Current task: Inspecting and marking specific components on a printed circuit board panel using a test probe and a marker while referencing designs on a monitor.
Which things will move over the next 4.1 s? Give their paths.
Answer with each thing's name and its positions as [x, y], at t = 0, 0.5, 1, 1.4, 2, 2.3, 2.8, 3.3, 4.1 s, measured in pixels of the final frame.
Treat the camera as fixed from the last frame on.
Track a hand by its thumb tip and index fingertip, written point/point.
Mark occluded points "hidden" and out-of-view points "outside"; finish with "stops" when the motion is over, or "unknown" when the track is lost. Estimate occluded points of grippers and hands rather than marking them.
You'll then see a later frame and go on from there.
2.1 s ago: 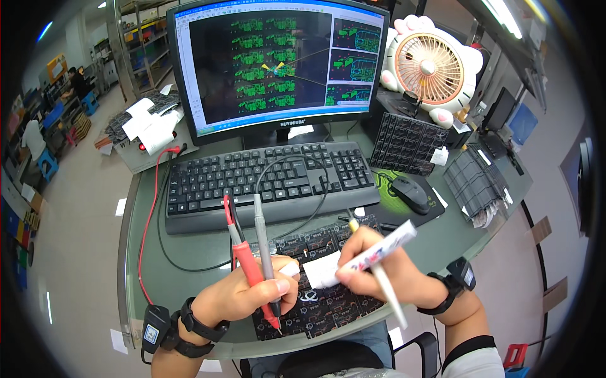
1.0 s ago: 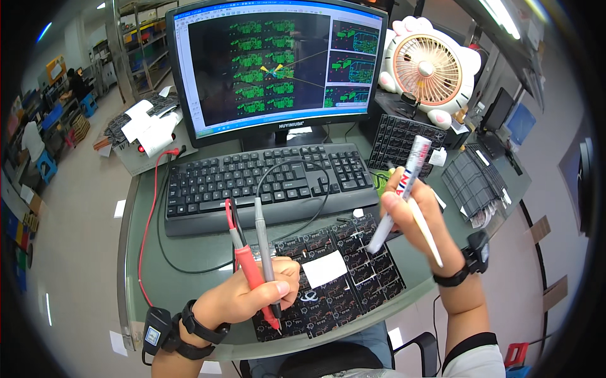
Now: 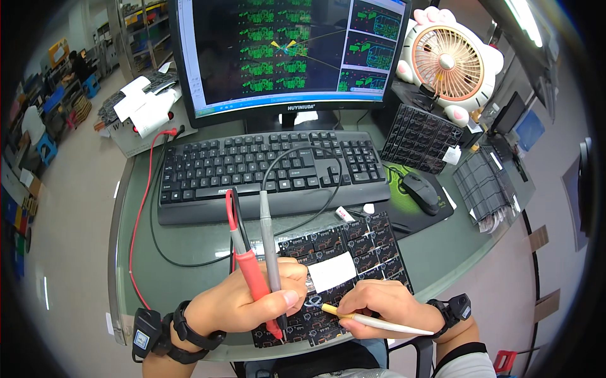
red test probe: [257, 286] [257, 288] [259, 289] [240, 300] [222, 256] [222, 258] [227, 246] [232, 250] [229, 252]
grey test probe: [271, 253] [272, 252] [274, 254] [243, 258] [217, 221] [215, 222] [216, 212] [222, 222] [219, 225]
white craft knife with yellow collar: [374, 322] [378, 325] [377, 326] [417, 239] [476, 160] [458, 158] [467, 159] hidden hidden
black circuit board panel with white label and paint mark: [330, 283] [330, 283] [330, 283] [331, 273] [428, 142] [416, 142] [420, 144] [453, 148] [453, 148]
left hand: [293, 296]/[279, 311] [294, 297]/[280, 309] [295, 298]/[278, 310] [284, 312]/[268, 315] [245, 243]/[260, 271] [249, 246]/[260, 274] [254, 230]/[257, 255] [263, 238]/[266, 252] [255, 235]/[258, 249]
right hand: [342, 323]/[345, 311] [346, 324]/[351, 313] [347, 324]/[351, 315] [393, 235]/[396, 214] [466, 141]/[466, 147] [449, 141]/[450, 146] [467, 142]/[468, 136] outside unknown

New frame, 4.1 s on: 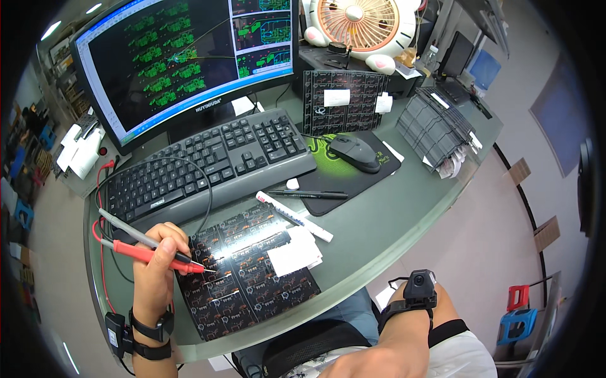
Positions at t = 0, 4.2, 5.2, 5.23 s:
red test probe: [154, 258] [168, 260] stops
grey test probe: [140, 236] [152, 236] stops
white craft knife with yellow collar: hidden [290, 180] [303, 159] [301, 158]
left hand: [168, 238]/[182, 250] [192, 245]/[200, 254] stops
right hand: outside [480, 224]/[473, 199] [285, 153]/[280, 148] [284, 155]/[280, 150]

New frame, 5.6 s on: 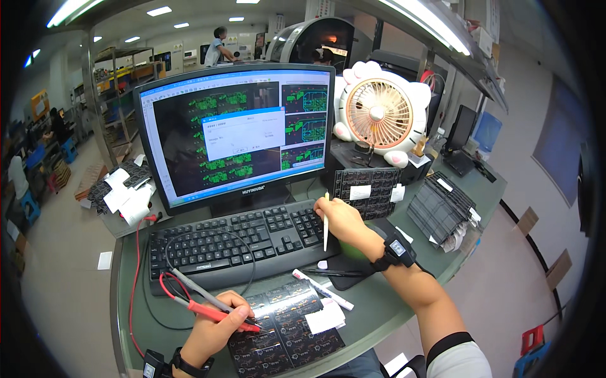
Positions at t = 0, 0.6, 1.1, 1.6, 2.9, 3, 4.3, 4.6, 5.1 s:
red test probe: [219, 317] [186, 295] [197, 290] [191, 288] [180, 295] [178, 294] [240, 315] [256, 332] [236, 341]
grey test probe: [205, 294] [170, 290] [178, 279] [173, 278] [173, 282] [172, 282] [232, 296] [242, 304] [323, 257]
white craft knife with yellow collar: [326, 223] [342, 234] [320, 283] [319, 278] [340, 340] [338, 340] [355, 337] [293, 318] [355, 253]
black circuit board panel with white label: [282, 330] [282, 330] [282, 330] [280, 327] [282, 332] [281, 332] [272, 350] stops
left hand: [245, 308]/[248, 316] [200, 280]/[203, 273] [192, 272]/[207, 270] [185, 271]/[205, 270] [168, 269]/[206, 286] [167, 269]/[205, 285] [253, 302]/[271, 316] [273, 320]/[281, 327] [253, 329]/[271, 335]
right hand: [317, 211]/[319, 208] [333, 222]/[336, 221] [300, 299]/[297, 276] [299, 290]/[298, 273] [334, 357]/[309, 321] [335, 358]/[312, 326] [311, 325]/[298, 312] [242, 319]/[253, 310] [321, 256]/[315, 263]

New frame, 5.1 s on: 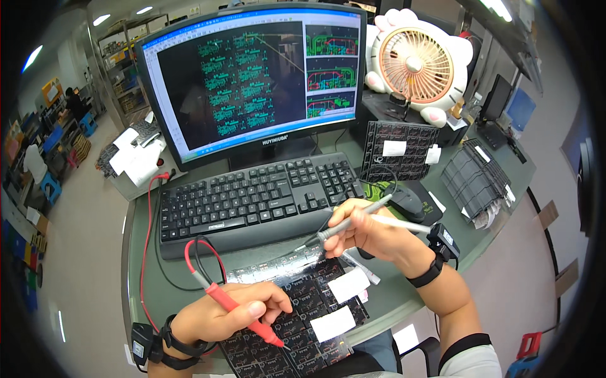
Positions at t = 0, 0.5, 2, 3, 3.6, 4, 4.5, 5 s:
red test probe: [242, 316] [242, 294] [250, 289] [247, 285] [248, 285] [251, 287] [252, 291] [254, 293]
grey test probe: [350, 221] [366, 245] [361, 246] [362, 245] [363, 249] stops
white craft knife with yellow collar: [390, 221] [369, 260] [361, 263] stops
left hand: [262, 304]/[283, 309] [259, 276]/[282, 299] [282, 287]/[271, 280] [276, 287]/[271, 282] [279, 285]/[271, 279] [282, 288]/[273, 280] [283, 293]/[272, 282] [284, 296]/[273, 283]
right hand: [348, 219]/[340, 227] [327, 276]/[342, 265] [320, 272]/[337, 262] [319, 274]/[334, 266] stops

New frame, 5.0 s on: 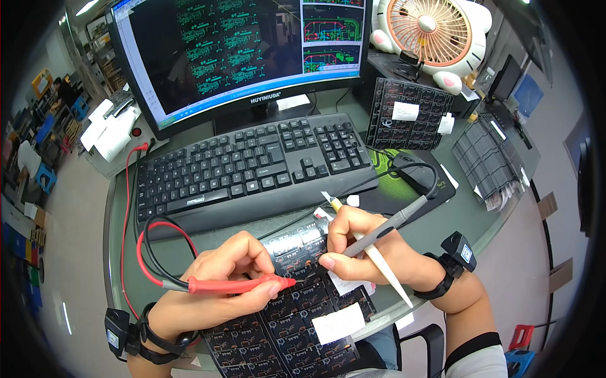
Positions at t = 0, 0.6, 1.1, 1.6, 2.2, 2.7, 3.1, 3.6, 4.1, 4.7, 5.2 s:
red test probe: [239, 285] [233, 277] [235, 281] [234, 282] [240, 283] [243, 280] [241, 282] [219, 284] [221, 270] [225, 270] [226, 275]
grey test probe: [379, 232] [379, 232] [379, 231] [380, 231] [375, 237] [375, 234] [379, 235] [384, 241] [388, 241] [387, 241] [391, 245]
left hand: [276, 289]/[262, 272] [273, 280]/[260, 267] [276, 280]/[261, 269] [277, 282]/[261, 268] [273, 286]/[263, 273] [278, 280]/[265, 272] [276, 283]/[264, 271] [258, 283]/[246, 269] [257, 274]/[249, 267] [263, 273]/[252, 268] [264, 280]/[255, 270]

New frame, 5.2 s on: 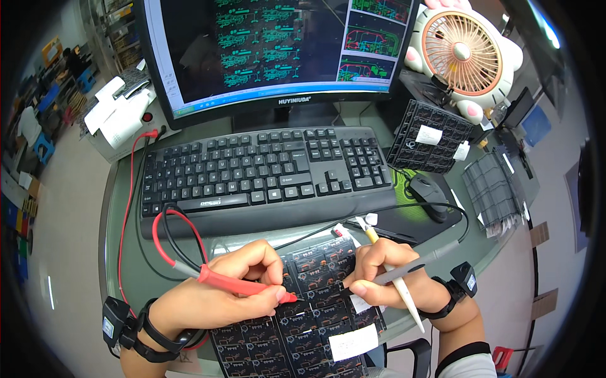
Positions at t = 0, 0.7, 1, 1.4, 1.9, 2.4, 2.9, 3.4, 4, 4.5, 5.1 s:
red test probe: [245, 287] [179, 267] [200, 230] [148, 243] [177, 279] [223, 274] [195, 265] [195, 267] [202, 273] [195, 276] [211, 281]
grey test probe: [409, 267] [141, 237] [178, 207] [128, 225] [156, 242] [207, 227] [178, 236] [186, 243] [190, 243] [182, 246] [188, 233]
white craft knife with yellow collar: [397, 278] [356, 288] [362, 367] [411, 371] [466, 276] [394, 240] [388, 257] [391, 256] [393, 256] [436, 233] [441, 217]
black circuit board panel with white label: [285, 334] [285, 334] [289, 338] [311, 346] [307, 241] [334, 304] [326, 312] [319, 308] stops
left hand: [285, 294]/[275, 283] [176, 232]/[206, 253] [192, 205]/[217, 213] [126, 215]/[172, 217] [170, 238]/[248, 251] [238, 250]/[276, 269] [192, 232]/[224, 250] [229, 270]/[234, 261] [236, 271]/[246, 257] [230, 277]/[236, 266] [244, 285]/[234, 268]
right hand: [350, 288]/[371, 278] [302, 299]/[303, 258] outside/[322, 355] [389, 344]/[380, 343] [454, 252]/[403, 209] [358, 236]/[355, 224] [353, 257]/[357, 251] [357, 261]/[360, 255] [357, 260]/[360, 252] [405, 212]/[400, 214] [425, 208]/[432, 191]

